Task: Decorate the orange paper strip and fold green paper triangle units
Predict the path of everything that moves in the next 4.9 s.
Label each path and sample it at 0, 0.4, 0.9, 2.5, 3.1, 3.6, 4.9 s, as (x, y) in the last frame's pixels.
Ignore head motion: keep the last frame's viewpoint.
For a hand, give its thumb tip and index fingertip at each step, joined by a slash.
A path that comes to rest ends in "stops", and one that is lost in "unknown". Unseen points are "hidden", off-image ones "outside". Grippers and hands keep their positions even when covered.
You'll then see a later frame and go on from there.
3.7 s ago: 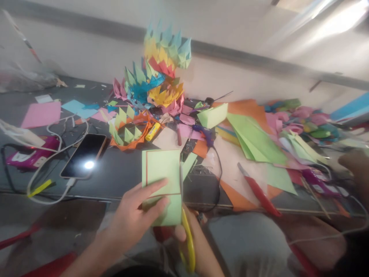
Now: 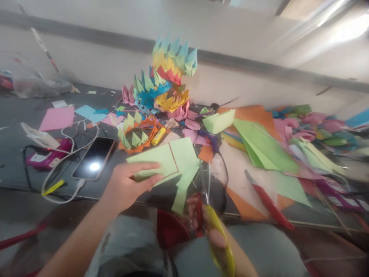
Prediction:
scissors with yellow and red handles: (208, 209) (192, 216) (190, 214) (187, 207) (186, 205) hidden (188, 209)
stack of light green paper: (160, 163) (161, 165) (164, 169) (164, 171) (164, 175) (157, 178) (163, 185)
left hand: (160, 177)/(158, 168) (162, 178)/(160, 169) (164, 182)/(163, 173) (164, 182)/(164, 174) (165, 188)/(166, 180) (163, 189)/(162, 180) (166, 195)/(167, 186)
right hand: (212, 224)/(189, 205) (190, 234)/(178, 229) (188, 236)/(175, 218) (183, 212)/(176, 217) (177, 210)/(175, 214) unknown

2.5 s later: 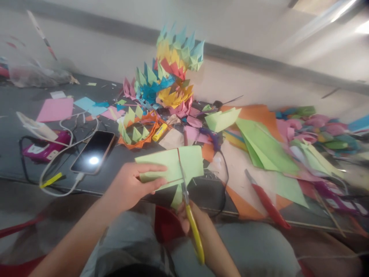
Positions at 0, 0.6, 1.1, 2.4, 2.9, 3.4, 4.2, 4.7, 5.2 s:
scissors with yellow and red handles: (187, 204) (186, 202) hidden (188, 206) (215, 190) (203, 179) (183, 208) stops
stack of light green paper: (166, 168) (166, 171) (159, 174) (164, 181) (173, 185) (171, 193) (156, 159) (157, 164) (156, 163)
left hand: (166, 179)/(166, 171) (166, 185)/(167, 176) (164, 186)/(164, 177) (167, 192)/(168, 183) (175, 209)/(175, 181) (168, 198)/(172, 198) (163, 174)/(162, 173) (163, 179)/(165, 175) (162, 179)/(165, 174)

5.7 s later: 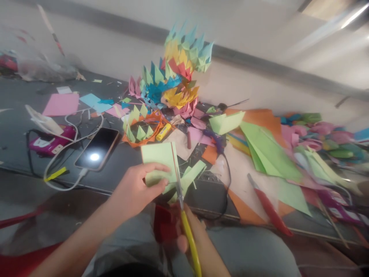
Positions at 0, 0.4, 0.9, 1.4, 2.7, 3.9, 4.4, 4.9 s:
stack of light green paper: (160, 164) (159, 165) (161, 166) (165, 171) (168, 179) (171, 185) stops
left hand: (165, 180)/(168, 175) (165, 180)/(168, 175) (168, 185)/(171, 178) (171, 190)/(176, 184) (173, 197)/(178, 191) (174, 203)/(180, 196) stops
right hand: (179, 198)/(168, 205) (178, 198)/(168, 214) (179, 201)/(170, 216) (179, 195)/(169, 209) (183, 225)/(171, 206) (182, 218)/(167, 211) (192, 232)/(169, 211) (179, 197)/(165, 211)

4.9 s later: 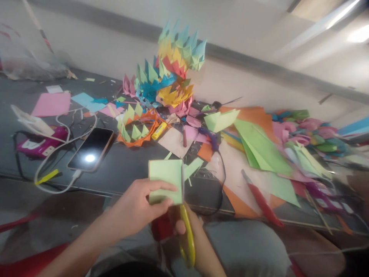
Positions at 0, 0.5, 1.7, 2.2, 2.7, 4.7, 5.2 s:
scissors with yellow and red handles: (183, 209) (185, 210) (200, 200) (225, 186) (230, 183) stops
stack of light green paper: (165, 182) (166, 182) (165, 180) (134, 161) (127, 153) (126, 156) (127, 157)
left hand: (170, 200)/(175, 192) (170, 200)/(175, 193) (170, 197)/(177, 187) (127, 164)/(136, 149) (148, 166)/(149, 148) (124, 159)/(120, 153) (131, 163)/(122, 149)
right hand: (175, 194)/(162, 208) (182, 218)/(165, 209) (177, 201)/(173, 211) (220, 185)/(225, 181) (227, 179)/(233, 175) unknown

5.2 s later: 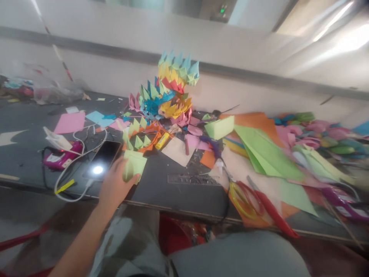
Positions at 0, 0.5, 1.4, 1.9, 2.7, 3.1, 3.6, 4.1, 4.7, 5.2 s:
stack of light green paper: (133, 166) (132, 170) (141, 176) stops
light green paper square: hidden (143, 174) (178, 184) (182, 176) (159, 193) (168, 176) (159, 169) (160, 165) (161, 165) (158, 167)
clear plastic ruler: (193, 180) (193, 180) hidden hidden (205, 169) (199, 164) (199, 161) (195, 160) stops
left hand: (137, 172)/(129, 159) (126, 170)/(121, 162) (177, 183)/(176, 183) (178, 168)/(176, 170) (164, 177)/(160, 175) (169, 163)/(173, 161) (163, 157)/(161, 159) (162, 155)/(159, 157) (161, 155)/(162, 157) (160, 157)/(166, 156)

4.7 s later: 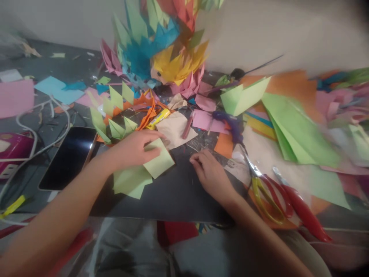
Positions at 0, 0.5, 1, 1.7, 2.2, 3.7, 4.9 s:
light green paper square: (158, 158) (155, 161) (152, 165) (153, 165) (153, 166) (182, 159) (187, 173)
left hand: (157, 149)/(159, 151) (156, 151)/(164, 147) (155, 155)/(159, 152) (154, 154)/(157, 153) (155, 153)/(159, 153) (177, 152)/(174, 147) (171, 171)/(177, 174)
right hand: (193, 159)/(191, 163) (215, 166)/(216, 177) (194, 156)/(192, 156) (176, 152)/(183, 153) (175, 151)/(185, 153) (195, 157)/(195, 150) (205, 178)/(194, 175)

